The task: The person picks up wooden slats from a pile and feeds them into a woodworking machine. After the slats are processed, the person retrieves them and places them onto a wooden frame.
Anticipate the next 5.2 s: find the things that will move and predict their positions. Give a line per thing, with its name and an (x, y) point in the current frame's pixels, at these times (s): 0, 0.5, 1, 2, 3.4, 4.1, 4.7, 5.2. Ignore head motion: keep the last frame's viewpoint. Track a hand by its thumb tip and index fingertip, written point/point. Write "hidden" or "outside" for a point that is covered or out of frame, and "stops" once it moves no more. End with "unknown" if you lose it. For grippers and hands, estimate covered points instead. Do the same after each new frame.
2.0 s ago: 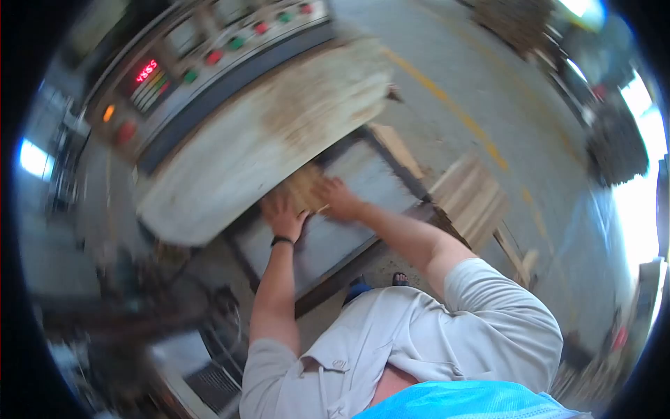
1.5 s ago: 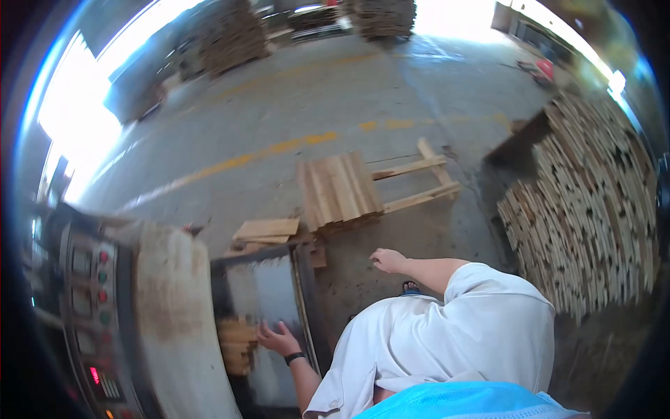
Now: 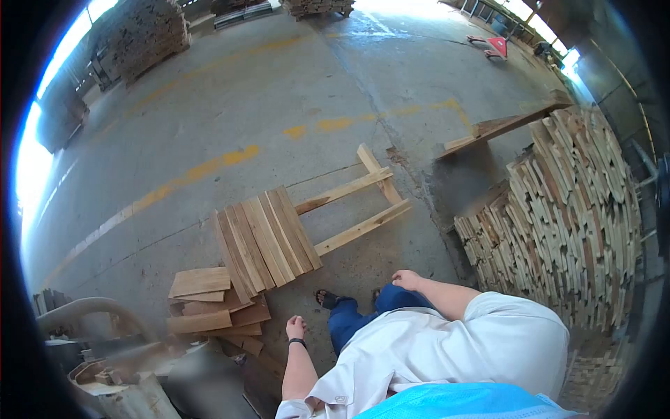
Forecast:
bundle of wooden slats: (299, 228) (299, 228) (302, 225) (312, 223) (274, 256) outside outside outside
left hand: (300, 315)/(299, 314) (299, 301)/(305, 302) (303, 277)/(306, 270) (312, 243)/(312, 245) (268, 259)/(286, 244) (293, 417)/(284, 390) outside outside
right hand: (391, 283)/(392, 277) (350, 274)/(350, 271) (307, 256)/(311, 246) (326, 247)/(329, 239) (325, 303)/(317, 267) outside outside outside

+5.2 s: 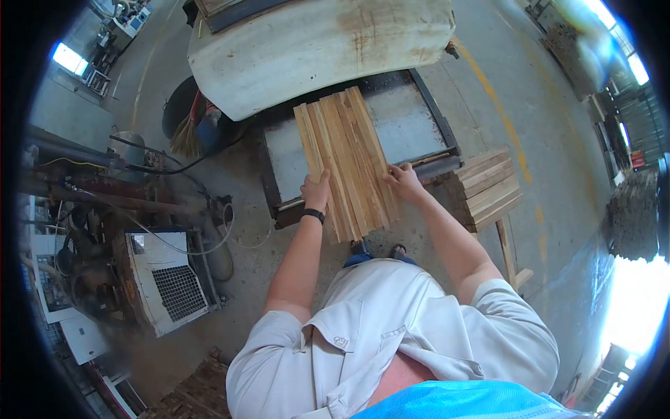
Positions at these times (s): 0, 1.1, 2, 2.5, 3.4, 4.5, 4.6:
bundle of wooden slats: (345, 164) (351, 134) (331, 90) (342, 90) (371, 126) hidden hidden
left hand: (328, 169)/(307, 177) (356, 206)/(348, 170) (339, 151)/(330, 118) (334, 135)/(326, 105) (440, 241)/(446, 232) (482, 232)/(477, 228) (477, 230)/(472, 226)
right hand: (384, 180)/(392, 164) (372, 195)/(363, 169) (350, 138)/(343, 112) (351, 127)/(351, 101) (395, 330)/(395, 332) (475, 311)/(473, 312) (479, 306)/(477, 308)

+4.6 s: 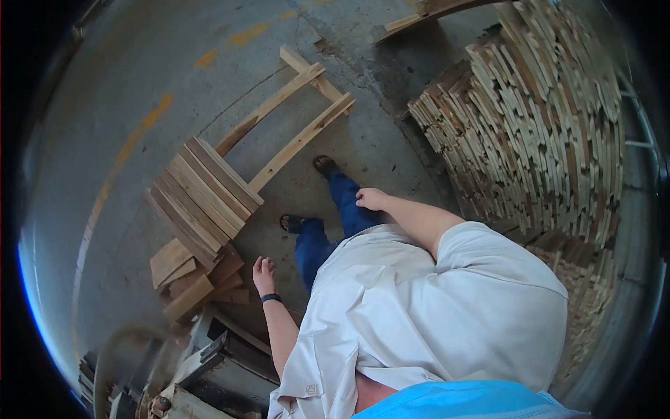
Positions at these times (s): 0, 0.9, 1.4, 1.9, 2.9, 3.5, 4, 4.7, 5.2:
bundle of wooden slats: (229, 173) (230, 175) (243, 167) (244, 164) (235, 201) (276, 359) (322, 415) (297, 409) (292, 415)
left hand: (264, 258)/(261, 255) (251, 204)/(249, 202) (269, 195)/(273, 185) (249, 172)/(250, 172) (235, 202)/(240, 185) (254, 324)/(246, 303) (300, 397)/(285, 383) (296, 406)/(304, 396) (316, 402)/(311, 407)
right hand: (355, 204)/(357, 196) (242, 200)/(242, 182) (257, 191)/(256, 175) (264, 183)/(262, 166) (282, 240)/(267, 199) (350, 378)/(298, 357) outside (300, 407)/(279, 402) (299, 389)/(277, 394)

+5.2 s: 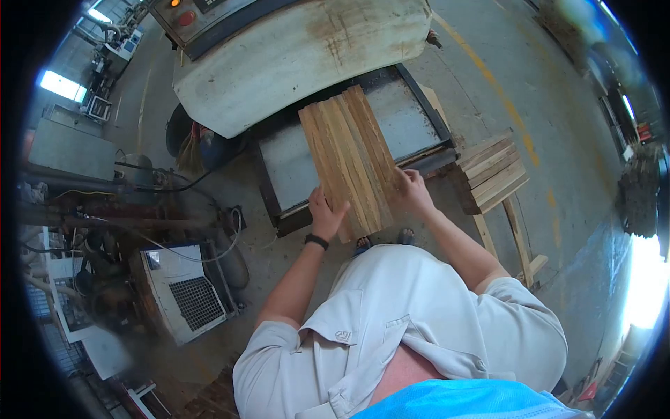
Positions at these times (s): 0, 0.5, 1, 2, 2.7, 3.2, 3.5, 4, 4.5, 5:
bundle of wooden slats: (351, 162) (355, 157) (347, 134) (331, 106) (345, 104) (343, 115) (343, 115) hidden hidden hidden
left hand: (345, 202)/(319, 186) (375, 236)/(363, 200) (365, 202)/(354, 167) (344, 154)/(333, 119) (339, 133)/(329, 108) (431, 218)/(439, 203) (452, 265)/(459, 255) (470, 273)/(475, 264) (478, 223)/(473, 219) (459, 210)/(457, 215)
right hand: (392, 198)/(397, 169) (391, 225)/(380, 192) (380, 191)/(367, 159) (356, 141)/(343, 111) (360, 135)/(359, 116) (434, 279)/(439, 276) (391, 354)/(390, 356) (433, 324)/(435, 325) (485, 282)/(485, 282) (488, 214)/(488, 216)

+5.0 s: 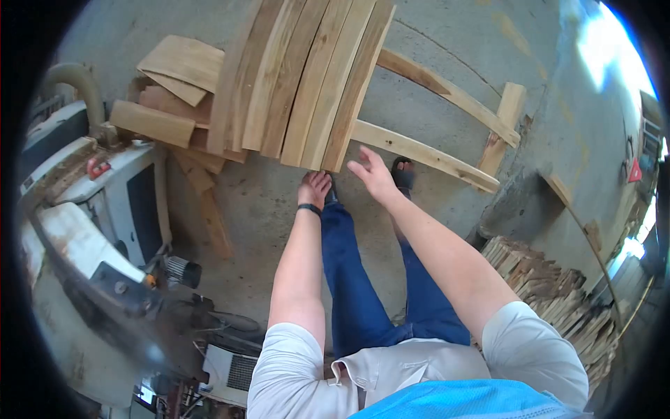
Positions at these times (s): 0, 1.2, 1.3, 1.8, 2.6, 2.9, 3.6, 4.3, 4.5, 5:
bundle of wooden slats: (358, 86) (379, 105) (378, 104) (388, 122) (279, 382) outside outside (163, 367) (163, 361) (161, 381)
left hand: (309, 171)/(318, 170) (355, 116)/(350, 112) (355, 101)/(357, 101) (368, 109)/(385, 115) (285, 239)/(330, 240) (202, 338)/(218, 336) (188, 391)/(178, 379) (153, 368)/(163, 359) (159, 373)/(162, 361) (233, 394)/(199, 391)
right hand: (349, 167)/(359, 151) (372, 172)/(388, 149) (373, 168)/(390, 144) (378, 177)/(403, 148) outside outside outside (162, 383)/(146, 362) (163, 369)/(146, 346) (231, 402)/(199, 397)

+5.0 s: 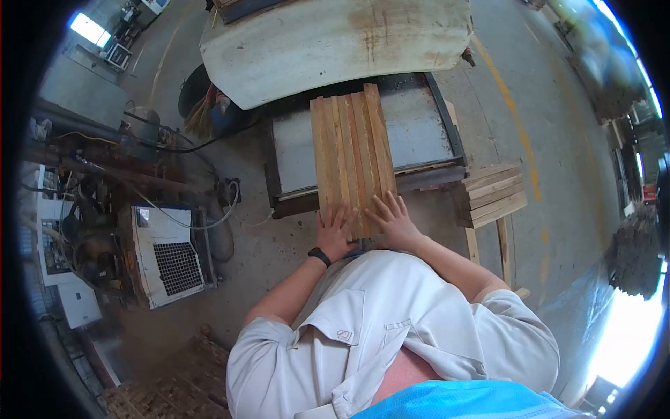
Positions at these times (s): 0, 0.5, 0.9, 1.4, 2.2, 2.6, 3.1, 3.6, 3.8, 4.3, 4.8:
bundle of wooden slats: (353, 160) (354, 144) (350, 121) (346, 108) (350, 96) (347, 93) (347, 93) hidden hidden hidden hidden
left hand: (360, 246)/(354, 208) (363, 217)/(357, 180) (359, 173)/(352, 138) (354, 147)/(347, 114) (353, 124)/(340, 95) (359, 120)/(352, 116) (445, 220)/(447, 216) (470, 284)/(471, 280) (480, 268)/(480, 266) (475, 222)/(472, 223) (452, 218)/(450, 222)
right hand: (375, 244)/(368, 208) (374, 212)/(367, 181) (368, 169)/(361, 137) (362, 143)/(356, 115) (369, 127)/(373, 105) (446, 202)/(454, 194) (403, 321)/(407, 322) (402, 351)/(402, 351) (432, 330)/(433, 330) (476, 286)/(476, 286) (480, 225)/(482, 229)

